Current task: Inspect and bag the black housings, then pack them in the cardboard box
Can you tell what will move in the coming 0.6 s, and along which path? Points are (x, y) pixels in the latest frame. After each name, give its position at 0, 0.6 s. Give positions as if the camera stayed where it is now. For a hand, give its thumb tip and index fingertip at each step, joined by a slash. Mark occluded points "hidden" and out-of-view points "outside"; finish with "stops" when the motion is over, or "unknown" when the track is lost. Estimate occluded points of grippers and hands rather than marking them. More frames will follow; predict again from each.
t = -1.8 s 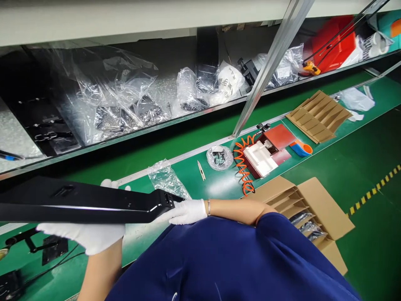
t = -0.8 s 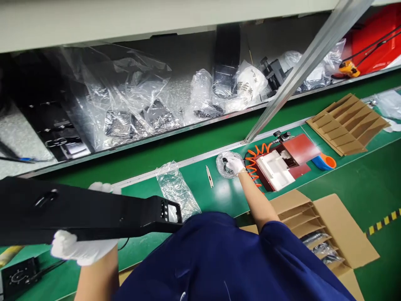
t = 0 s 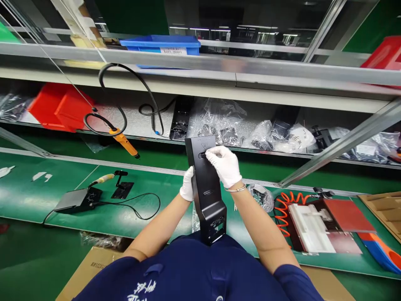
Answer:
right hand: (206, 152)/(206, 153) (204, 152)/(204, 144)

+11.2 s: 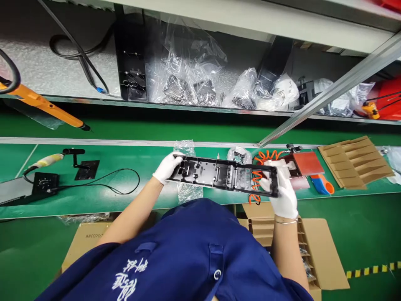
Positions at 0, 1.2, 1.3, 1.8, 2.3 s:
long black housing: (222, 175) (241, 230) (240, 233) (259, 248) (252, 250)
clear plastic bag: (187, 180) (190, 171) (190, 177) (202, 200) (206, 209)
left hand: (185, 158)/(184, 157) (208, 197)/(203, 198) (208, 192)/(206, 197) (222, 206)/(217, 214) (233, 226)/(224, 229)
right hand: (275, 180)/(271, 168) (269, 254)/(270, 250) (269, 257)/(269, 251) (297, 285)/(295, 277) (296, 287)/(294, 276)

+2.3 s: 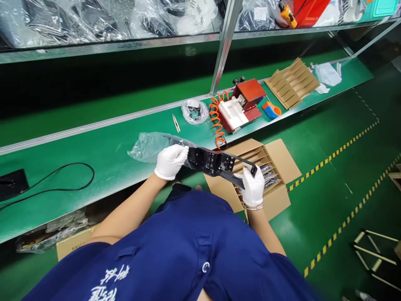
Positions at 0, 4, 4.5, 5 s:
left hand: (188, 151)/(185, 160) (98, 200)/(93, 208) outside (21, 207)/(36, 204)
right hand: (244, 166)/(245, 164) (131, 148)/(136, 149) unknown

